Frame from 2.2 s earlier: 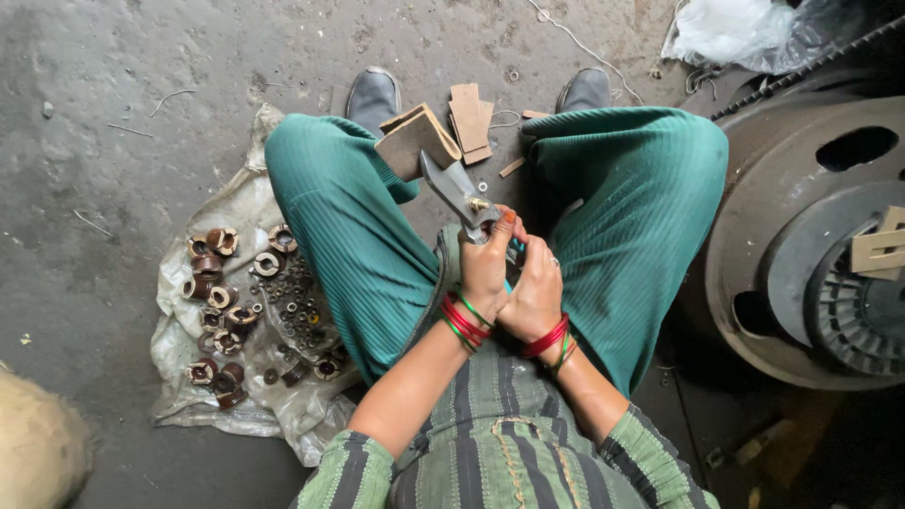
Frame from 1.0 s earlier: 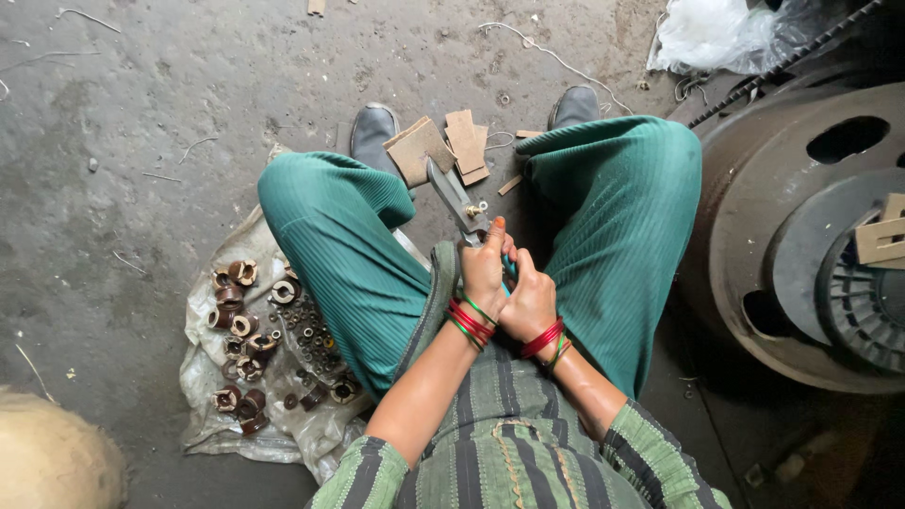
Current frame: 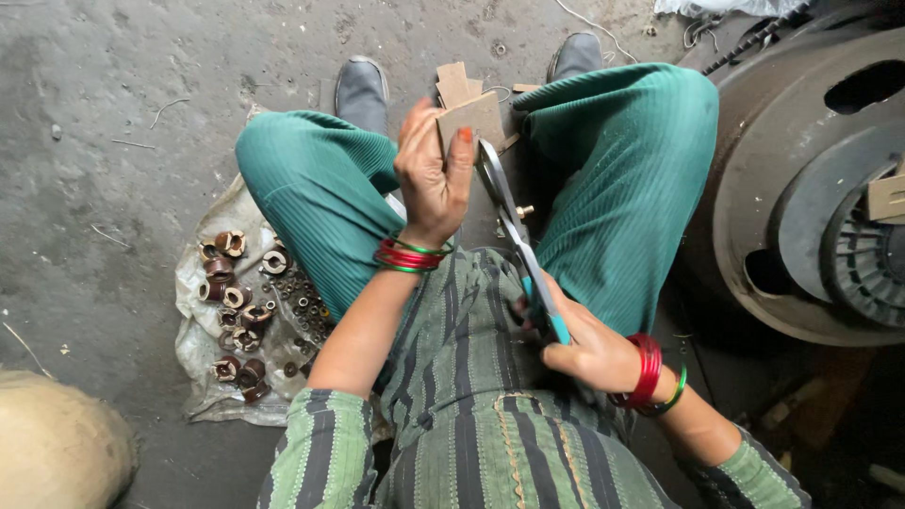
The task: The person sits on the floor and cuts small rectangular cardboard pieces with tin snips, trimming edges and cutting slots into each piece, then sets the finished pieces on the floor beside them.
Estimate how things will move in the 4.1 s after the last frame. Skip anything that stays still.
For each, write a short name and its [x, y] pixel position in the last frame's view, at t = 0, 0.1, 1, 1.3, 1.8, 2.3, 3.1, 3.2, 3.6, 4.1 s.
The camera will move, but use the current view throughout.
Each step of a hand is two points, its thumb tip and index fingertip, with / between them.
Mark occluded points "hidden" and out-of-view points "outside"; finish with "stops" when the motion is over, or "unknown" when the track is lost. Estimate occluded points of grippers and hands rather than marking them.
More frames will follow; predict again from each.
tin snips with teal handles: [525, 252] [519, 256] [525, 253] [507, 274] [502, 280] [507, 282] [509, 271] [506, 273] [510, 262] [499, 244]
rectangular brown cardboard piece: [471, 124] [453, 118] [465, 142] [451, 166] [441, 188] [451, 197] [451, 196] [454, 199] [459, 190] [450, 167]
left hand: [468, 133]/[465, 126] [435, 105]/[445, 120] [453, 145]/[443, 145] [426, 147]/[418, 180] [411, 169]/[421, 201] [423, 184]/[427, 217] [417, 183]/[429, 215] [419, 186]/[432, 219] [424, 188]/[435, 226] [416, 154]/[425, 187]
right hand: [551, 358]/[525, 267] [560, 372]/[520, 280] [577, 358]/[536, 280] [560, 377]/[521, 316] [554, 383]/[547, 369] [550, 366]/[546, 360] [517, 318]/[523, 292] [511, 315]/[515, 283] [507, 298]/[511, 296] [498, 287]/[506, 287]

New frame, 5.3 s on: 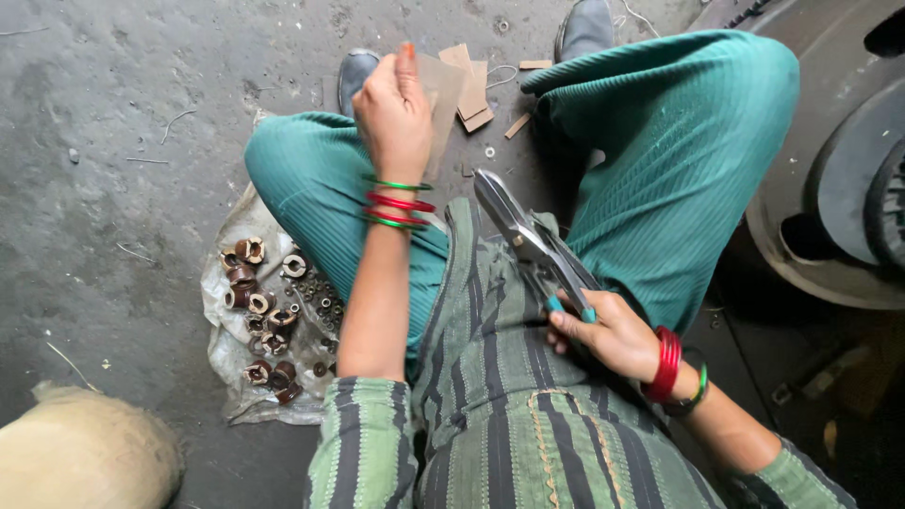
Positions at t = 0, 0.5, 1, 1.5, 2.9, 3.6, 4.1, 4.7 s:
tin snips with teal handles: [537, 254] [548, 252] [553, 253] [566, 277] [621, 198] [537, 284] [535, 309] [527, 328]
rectangular brown cardboard piece: [436, 102] [503, 142] [511, 164] [532, 185] [504, 245] [438, 185] [460, 219] [457, 223]
left hand: [411, 46]/[413, 84] [485, 106]/[475, 129] [480, 129]/[479, 169] [516, 139]/[499, 177] [525, 270]/[508, 202] [470, 199]/[437, 149] [497, 266]/[496, 198] [482, 285]/[506, 214]
right hand: [550, 317]/[555, 315] [580, 324]/[549, 287] [578, 315]/[549, 280] [589, 341]/[574, 342] [549, 292]/[563, 256] [613, 377]/[553, 313] [590, 393]/[533, 330] [552, 411]/[533, 394]

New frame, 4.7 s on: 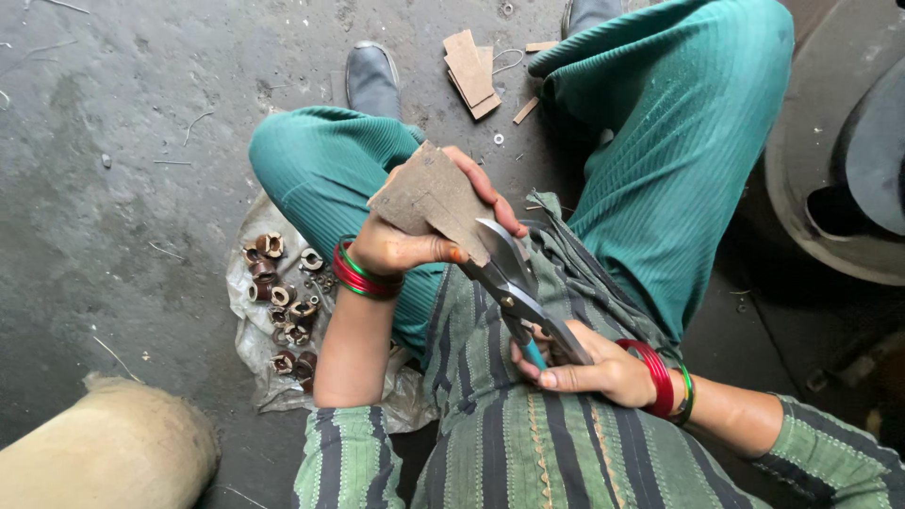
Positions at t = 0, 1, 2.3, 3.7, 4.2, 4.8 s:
tin snips with teal handles: [519, 305] [544, 296] [532, 227] [530, 205] [601, 189] [545, 279]
rectangular brown cardboard piece: [433, 201] [457, 190] [499, 205] [507, 206] [474, 242] [424, 169]
left hand: [459, 261]/[482, 189] [484, 251]/[505, 183] [543, 247]/[528, 175] [553, 236]/[531, 177] [484, 256]/[489, 192] [453, 212]/[439, 132]
right hand: [543, 385]/[527, 370] [581, 374]/[527, 324] [530, 302]/[555, 228] [555, 279]/[554, 232] [596, 300]/[560, 254] [628, 358]/[574, 303]

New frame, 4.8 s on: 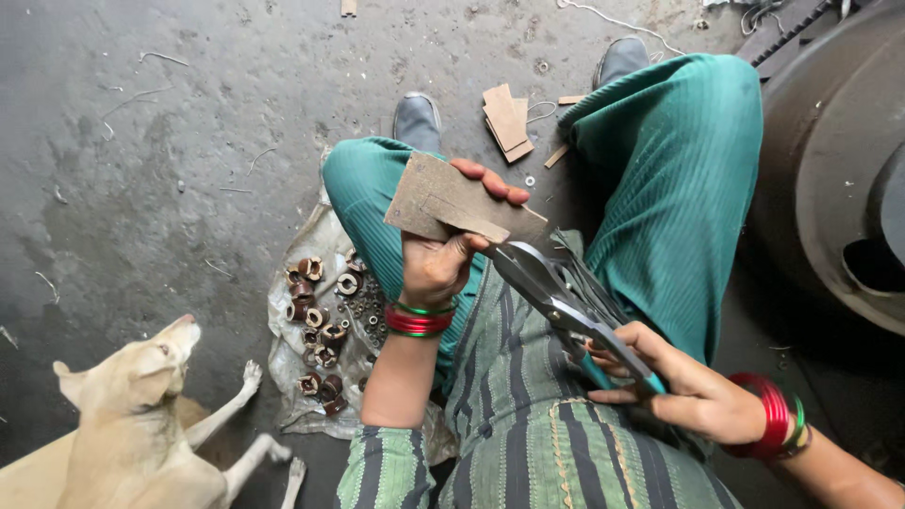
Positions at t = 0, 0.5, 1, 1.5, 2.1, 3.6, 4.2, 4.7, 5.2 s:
tin snips with teal handles: [570, 317] [579, 324] [567, 337] [559, 335] [551, 315] [559, 313] [536, 317] [550, 302] [559, 291]
rectangular brown cardboard piece: [460, 205] [485, 233] [506, 247] [491, 240] [465, 212] [474, 209] [501, 224] [503, 237] [497, 219]
left hand: [483, 243]/[475, 174] [519, 289]/[537, 219] [535, 305]/[551, 247] [524, 305]/[543, 235] [483, 285]/[526, 204] [447, 178]/[464, 202] [474, 190]/[468, 227] [469, 209]/[486, 233] [454, 195]/[494, 198]
right hand: [653, 401]/[599, 342] [652, 407]/[583, 348] [594, 405]/[572, 392] [564, 398]/[559, 391] [554, 378]/[554, 367] [637, 418]/[571, 340] [603, 413]/[545, 343] [578, 388]/[549, 328] [588, 384]/[558, 340]

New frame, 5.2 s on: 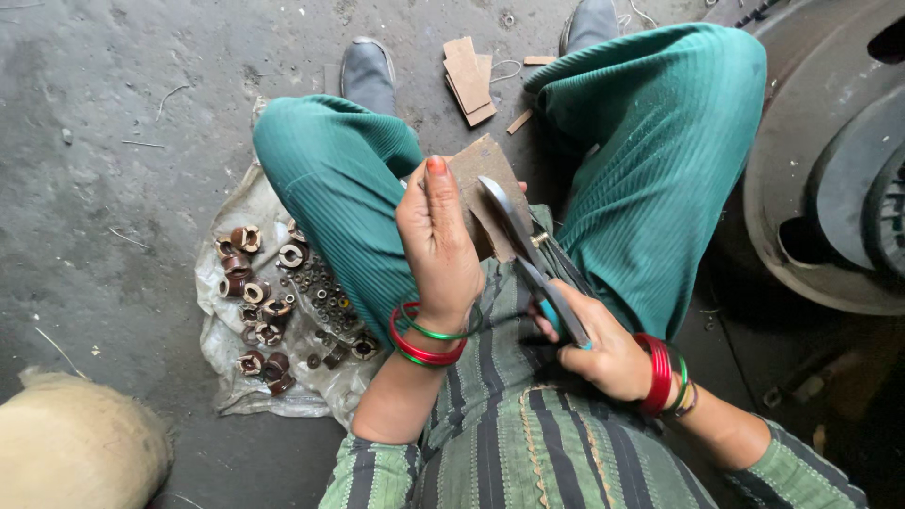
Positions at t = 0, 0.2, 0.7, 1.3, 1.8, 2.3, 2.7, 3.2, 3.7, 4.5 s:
tin snips with teal handles: [533, 269] [530, 266] [531, 272] [565, 284] [549, 261] [546, 253] [572, 254] [581, 269] [577, 292] [652, 190]
rectangular brown cardboard piece: [482, 194] [480, 185] [474, 186] [468, 169] [484, 156] [504, 173] [530, 187] [539, 172] [527, 197] [541, 273]
left hand: [434, 164]/[478, 170] [426, 159]/[474, 166] [425, 170]/[467, 173] [454, 112]/[459, 139] [463, 112]/[454, 155] [469, 132]/[464, 176] [498, 137]/[496, 176] [514, 126]/[499, 167] [514, 150]/[491, 180] [575, 221]/[542, 230]
right hand: [562, 363]/[532, 320] [555, 363]/[532, 321] [538, 370]/[536, 348] [595, 381]/[559, 325] [589, 337]/[545, 293] [582, 322]/[545, 275] [584, 344]/[561, 317] [597, 375]/[561, 301] [609, 401]/[561, 340] [599, 302]/[602, 248]

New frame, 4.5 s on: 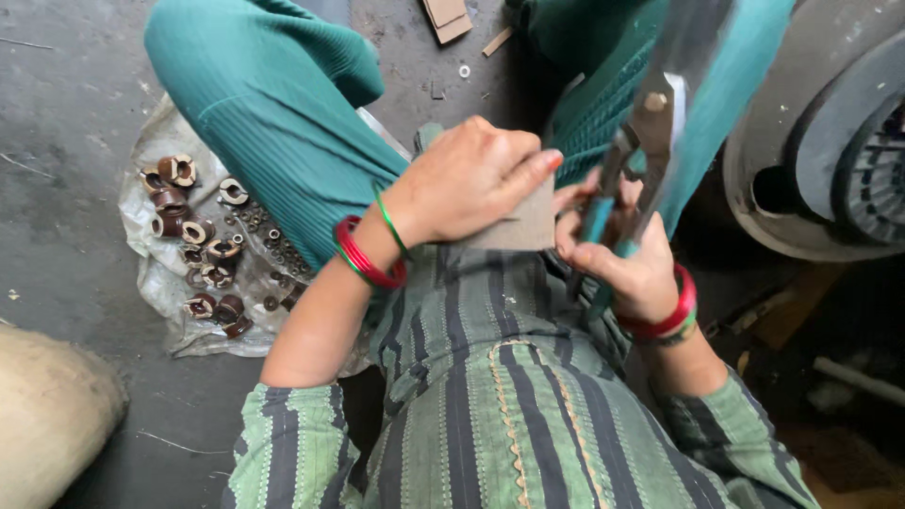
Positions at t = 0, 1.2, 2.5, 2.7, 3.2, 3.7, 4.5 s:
tin snips with teal handles: [643, 127] [488, 194] [477, 280] [505, 282] [506, 290] [503, 300] [538, 222]
rectangular brown cardboard piece: [515, 219] [332, 56] [385, 205] [383, 195] [387, 213] [406, 192] [402, 76]
left hand: [556, 161]/[518, 170] [383, 85]/[353, 12] [434, 241]/[404, 169] [411, 257]/[389, 164] [415, 269]/[447, 187] [457, 297]/[473, 211] [417, 146]/[463, 69]
right hand: [574, 251]/[581, 193] [527, 287]/[486, 230] [539, 334]/[472, 306] [566, 339]/[500, 313] [553, 343]/[491, 306] [544, 381]/[477, 316] [545, 301]/[527, 285]

